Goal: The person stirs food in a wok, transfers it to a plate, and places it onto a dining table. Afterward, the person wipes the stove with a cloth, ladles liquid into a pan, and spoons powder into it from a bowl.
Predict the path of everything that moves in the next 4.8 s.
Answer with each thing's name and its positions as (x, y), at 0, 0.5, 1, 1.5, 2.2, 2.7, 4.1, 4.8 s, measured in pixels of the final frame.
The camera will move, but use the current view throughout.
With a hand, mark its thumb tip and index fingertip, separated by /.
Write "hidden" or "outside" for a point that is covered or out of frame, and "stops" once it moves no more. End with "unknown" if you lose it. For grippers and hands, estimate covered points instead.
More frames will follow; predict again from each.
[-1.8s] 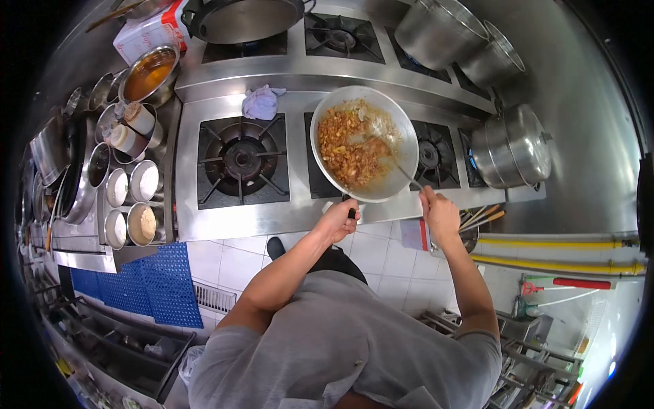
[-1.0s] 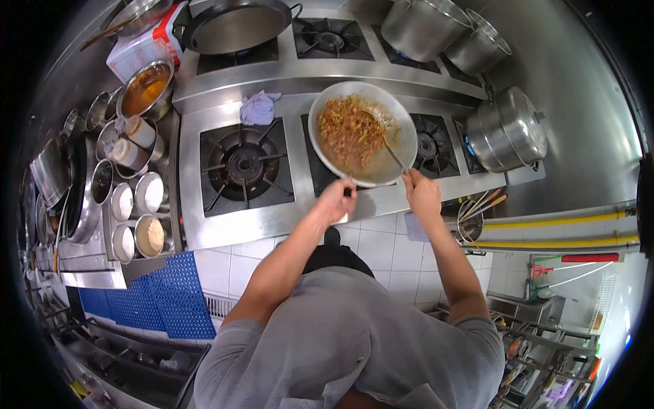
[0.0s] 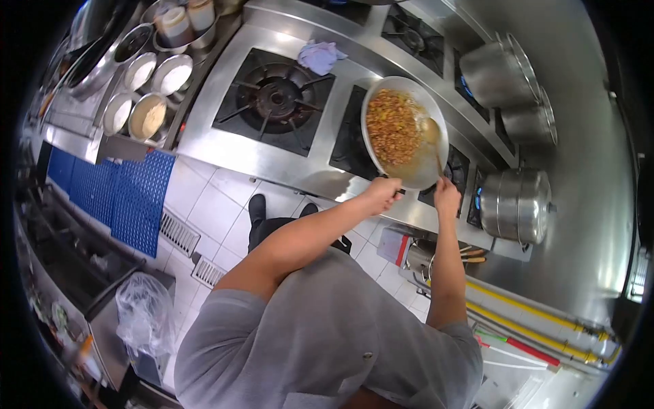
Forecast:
metal ladle with wooden handle: (438, 160) (449, 154) (440, 158) (433, 161) (420, 173) (414, 185) (436, 180) (436, 185)
left hand: (400, 187)/(397, 190) (378, 175)/(375, 178) (362, 152)/(359, 163) (368, 157)/(365, 166) (383, 185)/(378, 190) (377, 184)/(375, 193) (545, 272)/(539, 261) (433, 162)/(457, 145)
right hand: (440, 179)/(443, 178) (462, 181)/(465, 177) (464, 178)/(464, 170) (456, 182)/(455, 176) (425, 187)/(428, 187) (405, 213)/(414, 207) (434, 212)/(434, 209) (440, 224)/(439, 216)

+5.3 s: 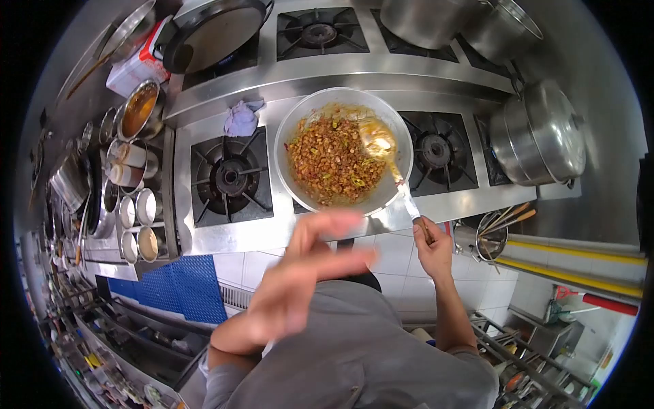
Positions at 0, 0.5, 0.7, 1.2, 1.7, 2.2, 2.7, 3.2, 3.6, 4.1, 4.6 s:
silver wok with black handle: (343, 152) (343, 152) (343, 152) (343, 154) (343, 155) (339, 155) (332, 161) (327, 162) (322, 163) (318, 166) (322, 171)
metal ladle with wooden handle: (402, 185) (397, 173) (397, 162) (362, 134) (391, 144) (404, 192) (350, 188) (391, 160) (339, 189) (324, 222) (374, 188)
left hand: (304, 318)/(370, 256) outside (261, 295)/(275, 259) (315, 222)/(331, 224) (329, 226)/(334, 229) (331, 235)/(329, 238) (320, 234)/(317, 239) (313, 230)/(311, 235) (308, 230)/(306, 233) (314, 237)/(310, 240) (313, 232)/(312, 237)
right hand: (416, 229)/(417, 221) (417, 210)/(422, 202) (429, 191)/(432, 181) (387, 137)/(394, 134) (417, 155)/(423, 154) (425, 212)/(435, 212) (367, 200)/(377, 201) (410, 184)/(420, 186) (376, 210)/(386, 206) (340, 236)/(349, 242) (391, 228)/(396, 215)

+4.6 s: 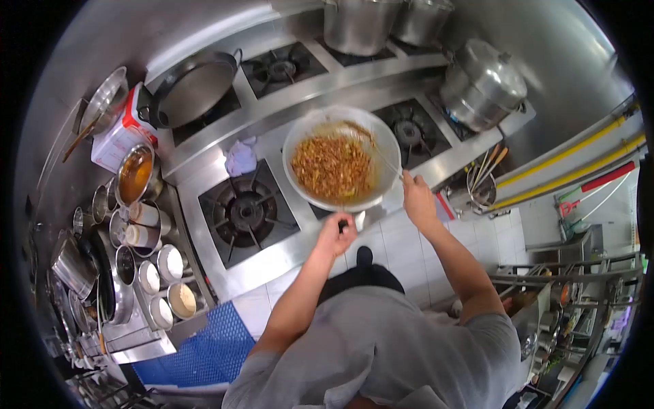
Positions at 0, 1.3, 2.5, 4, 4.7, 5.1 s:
left hand: (349, 215)/(349, 220) (402, 269)/(401, 277) outside outside outside outside
right hand: (407, 186)/(406, 175) (404, 255)/(411, 240) outside unknown

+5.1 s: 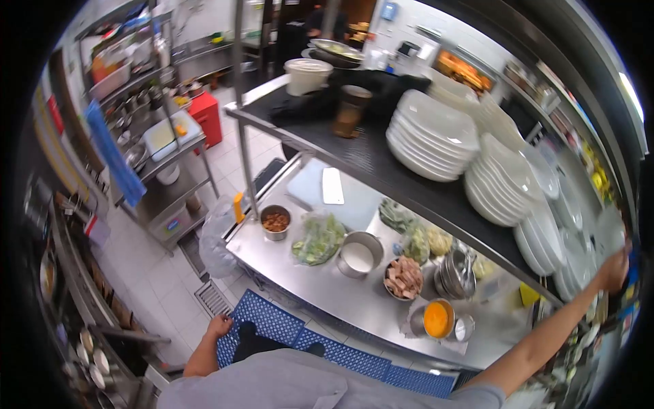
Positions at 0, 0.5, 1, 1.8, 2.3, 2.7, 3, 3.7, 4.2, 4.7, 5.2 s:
metal ladle with wooden handle: (46, 251) (46, 251) (46, 251) (46, 254) (46, 257) (53, 262) (52, 264) (35, 255) (33, 258) (38, 255) (53, 261)
round white plate: (610, 233) (226, 225) (86, 242) (62, 287) (58, 288) (60, 276) (44, 273) hidden hidden (37, 273) (37, 276)
left hand: (231, 321)/(230, 324) (163, 245)/(179, 247) (84, 262)/(93, 251) (64, 298)/(66, 303) (59, 293)/(62, 298) (58, 267)/(62, 277) (43, 266)/(46, 278) unknown
right hand: (626, 244)/(624, 254) (217, 271)/(240, 258) (83, 223)/(91, 226) (44, 239)/(42, 235) (41, 241)/(41, 240) (44, 247)/(45, 248) (43, 246)/(45, 247) unknown

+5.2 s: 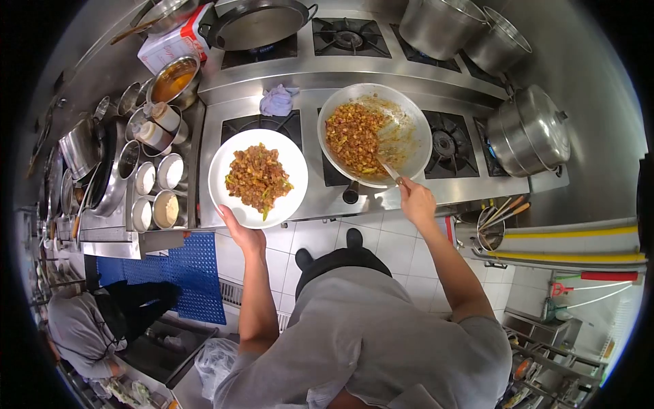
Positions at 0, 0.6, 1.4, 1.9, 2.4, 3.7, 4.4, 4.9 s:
metal ladle with wooden handle: (389, 170) (417, 154) (429, 127) (408, 129) (423, 127) (449, 130) (428, 113) (405, 125)
round white plate: (315, 127) (303, 126) (373, 104) (349, 115) (296, 141) (377, 101) (363, 111) (341, 115)
right hand: (403, 187)/(402, 179) (434, 174)/(432, 169) (460, 173)/(463, 156) (438, 176)/(441, 158) (441, 151)/(442, 140) (472, 164)/(473, 151) (460, 170)/(464, 151) (438, 176)/(442, 157)

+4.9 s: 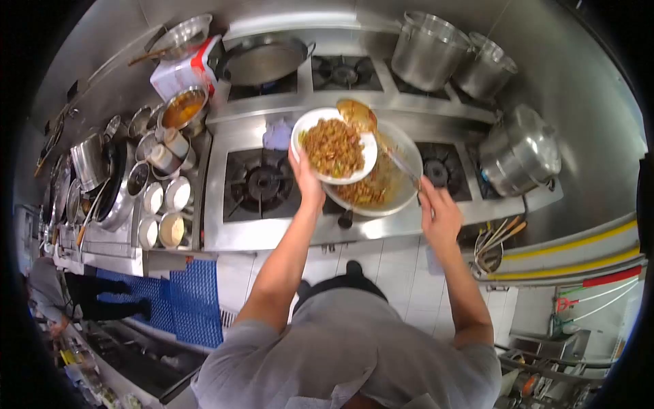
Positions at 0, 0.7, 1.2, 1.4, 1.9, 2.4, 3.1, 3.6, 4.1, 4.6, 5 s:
metal ladle with wooden handle: (389, 152) (392, 194) (391, 181) (414, 164) (433, 151) (430, 153) (408, 189) hidden hidden hidden hidden
round white plate: (334, 146) (282, 177) (287, 170) (315, 152) (384, 144) (381, 157) (271, 278) (228, 398) outside outside outside
left hand: (300, 148)/(295, 138) (245, 194)/(247, 183) (253, 181)/(249, 170) (285, 158)/(279, 150) (349, 148)/(348, 142) (353, 169)/(344, 159) (251, 319)/(241, 298) outside/(230, 408) outside outside outside
right hand: (422, 196)/(423, 179) (408, 206)/(407, 198) (407, 201)/(407, 196) (436, 189)/(435, 183) (464, 180)/(463, 166) (459, 182)/(461, 170) (430, 202)/(430, 195) (266, 315)/(256, 306) outside outside outside

